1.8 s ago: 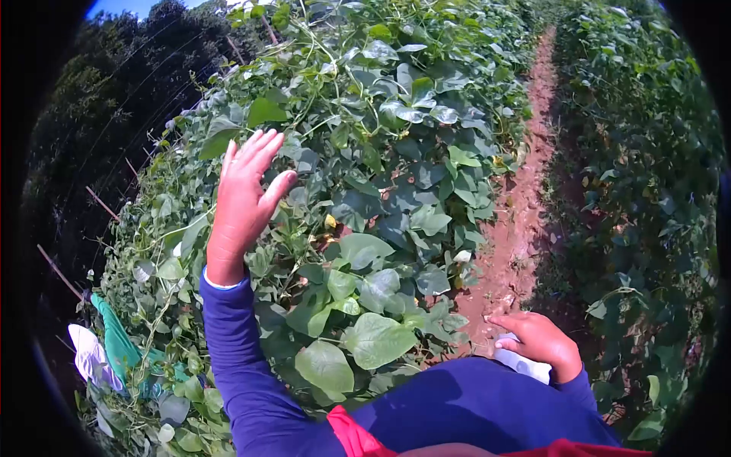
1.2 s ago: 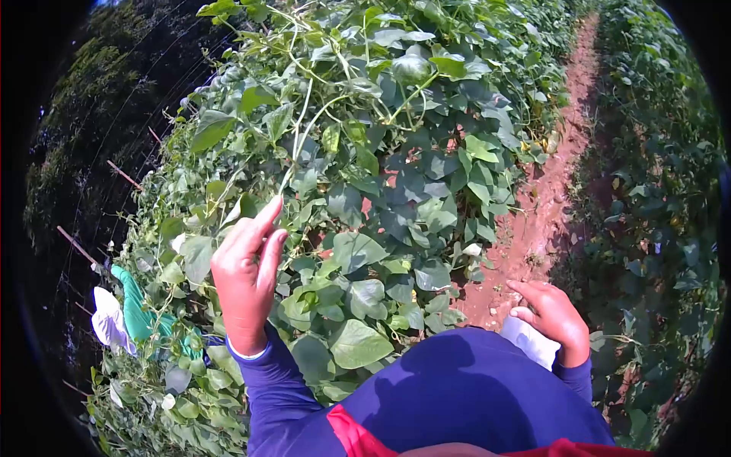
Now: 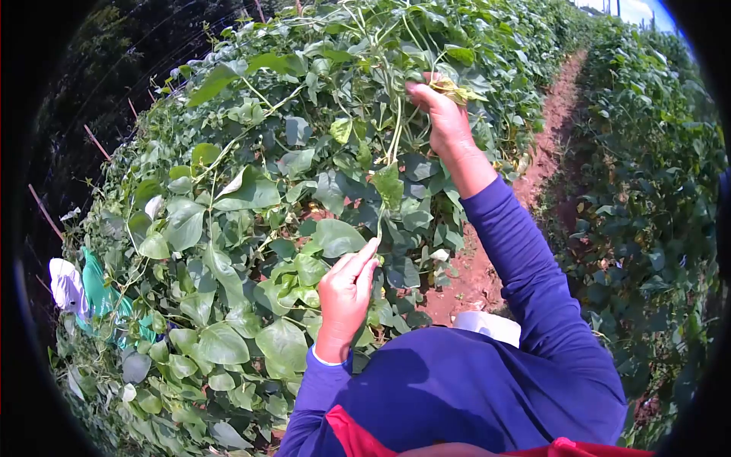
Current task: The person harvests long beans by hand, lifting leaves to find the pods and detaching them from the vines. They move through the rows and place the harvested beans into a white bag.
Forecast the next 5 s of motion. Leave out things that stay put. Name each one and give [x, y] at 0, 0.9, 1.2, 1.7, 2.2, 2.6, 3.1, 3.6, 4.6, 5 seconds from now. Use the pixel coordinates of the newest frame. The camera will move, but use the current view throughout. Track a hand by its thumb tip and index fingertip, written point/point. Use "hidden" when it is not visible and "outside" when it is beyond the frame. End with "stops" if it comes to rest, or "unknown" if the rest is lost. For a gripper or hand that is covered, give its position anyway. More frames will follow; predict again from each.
bunch of green bean vine shoots: [395, 139] [374, 161] [375, 144] [380, 164] [351, 161] [312, 145] [358, 139] [334, 123] [388, 132] [342, 152]
left hand: [369, 263]/[373, 239] [365, 240]/[363, 220] [346, 239]/[346, 224] [364, 206]/[364, 190] [367, 165]/[351, 151] [307, 168]/[300, 154] [357, 192]/[374, 176] [367, 186]/[374, 169] [381, 155]/[372, 131] [315, 141]/[318, 132]
right hand: [411, 85]/[416, 75] [397, 202]/[389, 199] [430, 218]/[425, 201] [415, 242]/[396, 230] [403, 260]/[380, 246] [413, 253]/[392, 237] [432, 184]/[418, 168] [364, 142]/[353, 121] [433, 161]/[428, 148] [396, 201]/[383, 180]

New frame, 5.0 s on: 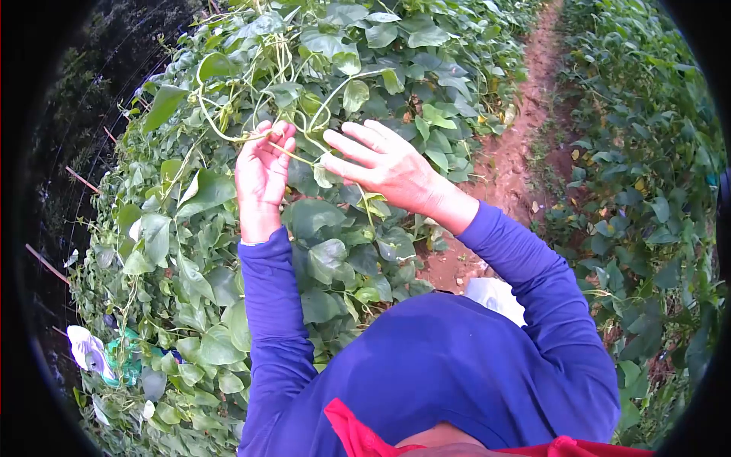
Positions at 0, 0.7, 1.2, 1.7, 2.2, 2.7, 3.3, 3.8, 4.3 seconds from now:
bunch of green bean vine shoots: [291, 137] [332, 118] [335, 109] [340, 114] [314, 89] [304, 136] [333, 145] [335, 133] [342, 160]
left hand: [264, 132]/[267, 122] [343, 152]/[341, 116] [333, 135]/[333, 104] [338, 134]/[326, 144] [302, 106]/[304, 106] [318, 230]/[360, 253] [379, 252]/[395, 253] [314, 184]/[312, 170] [345, 249]/[354, 251]
right hand: [355, 178]/[334, 159] [370, 73]/[358, 76] [347, 104]/[343, 113] [362, 123]/[368, 102] [354, 96]/[359, 87] [428, 60]/[427, 48] [427, 175]/[414, 172] [462, 207]/[450, 204] [424, 245]/[414, 245]

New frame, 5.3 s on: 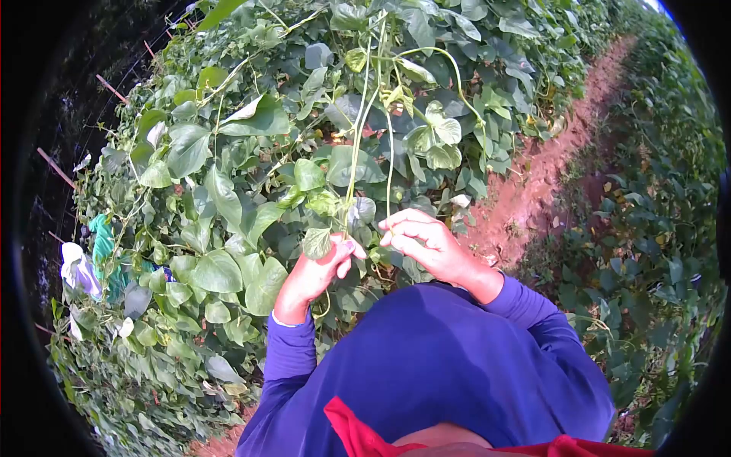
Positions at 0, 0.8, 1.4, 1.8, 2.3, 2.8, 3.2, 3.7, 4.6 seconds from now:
bunch of green bean vine shoots: [368, 137] [382, 117] [307, 75] [244, 96] [134, 101] [142, 32] [152, 1] [144, 9] [144, 78]
left hand: [351, 240]/[360, 255] [359, 254]/[352, 242] [275, 155]/[297, 163] [242, 160]/[228, 150] [131, 117]/[125, 114] [100, 75]/[101, 94] [85, 55]/[80, 81] [105, 87]/[127, 81] [137, 108]/[125, 86]
right hand: [396, 239]/[386, 238] [380, 242]/[392, 245] [407, 58]/[402, 49] [223, 81]/[217, 63] [148, 90]/[134, 78] outside [119, 65]/[99, 46] unknown

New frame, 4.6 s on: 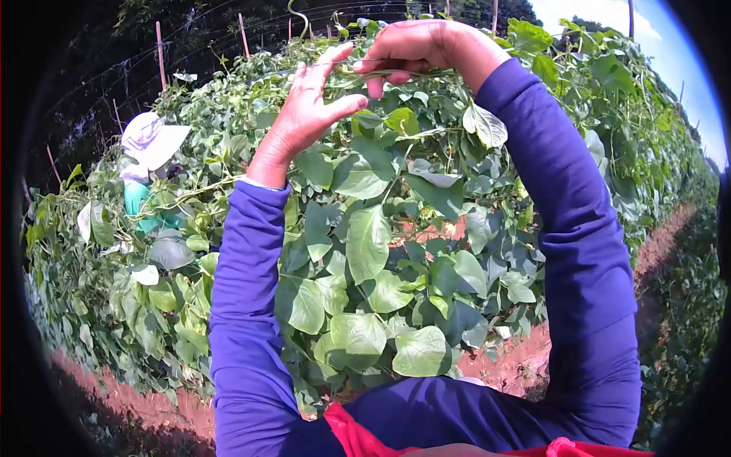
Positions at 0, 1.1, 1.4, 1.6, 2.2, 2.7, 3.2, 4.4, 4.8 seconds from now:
bunch of green bean vine shoots: [383, 71] [301, 10] [326, 29] [325, 55] [334, 68] [250, 71] [236, 89] [250, 90] [283, 55]
left hand: [354, 91]/[351, 55] outside [312, 215]/[333, 199] [323, 156]/[322, 103] [325, 140]/[313, 92] [166, 134]/[197, 84] [164, 136]/[185, 115] [181, 141]/[199, 124] [184, 87]/[198, 78]
right hand: [354, 70]/[372, 94] [342, 26]/[355, 15] [346, 39]/[365, 36] [346, 50]/[363, 50] [337, 36]/[363, 63] [331, 34]/[356, 56] [256, 64]/[267, 61] [278, 13]/[274, 12] [317, 209]/[297, 169]

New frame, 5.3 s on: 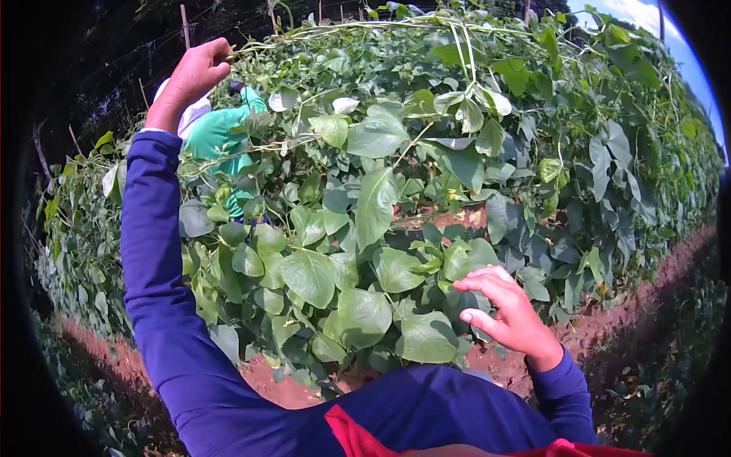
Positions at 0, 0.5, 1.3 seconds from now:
bunch of green bean vine shoots: [365, 25] [377, 20] [392, 25]
left hand: [221, 64]/[221, 58] [176, 75]/[183, 69] [194, 58]/[197, 54]
right hand: [460, 319]/[460, 286] [489, 312]/[488, 286] [487, 335]/[485, 310]

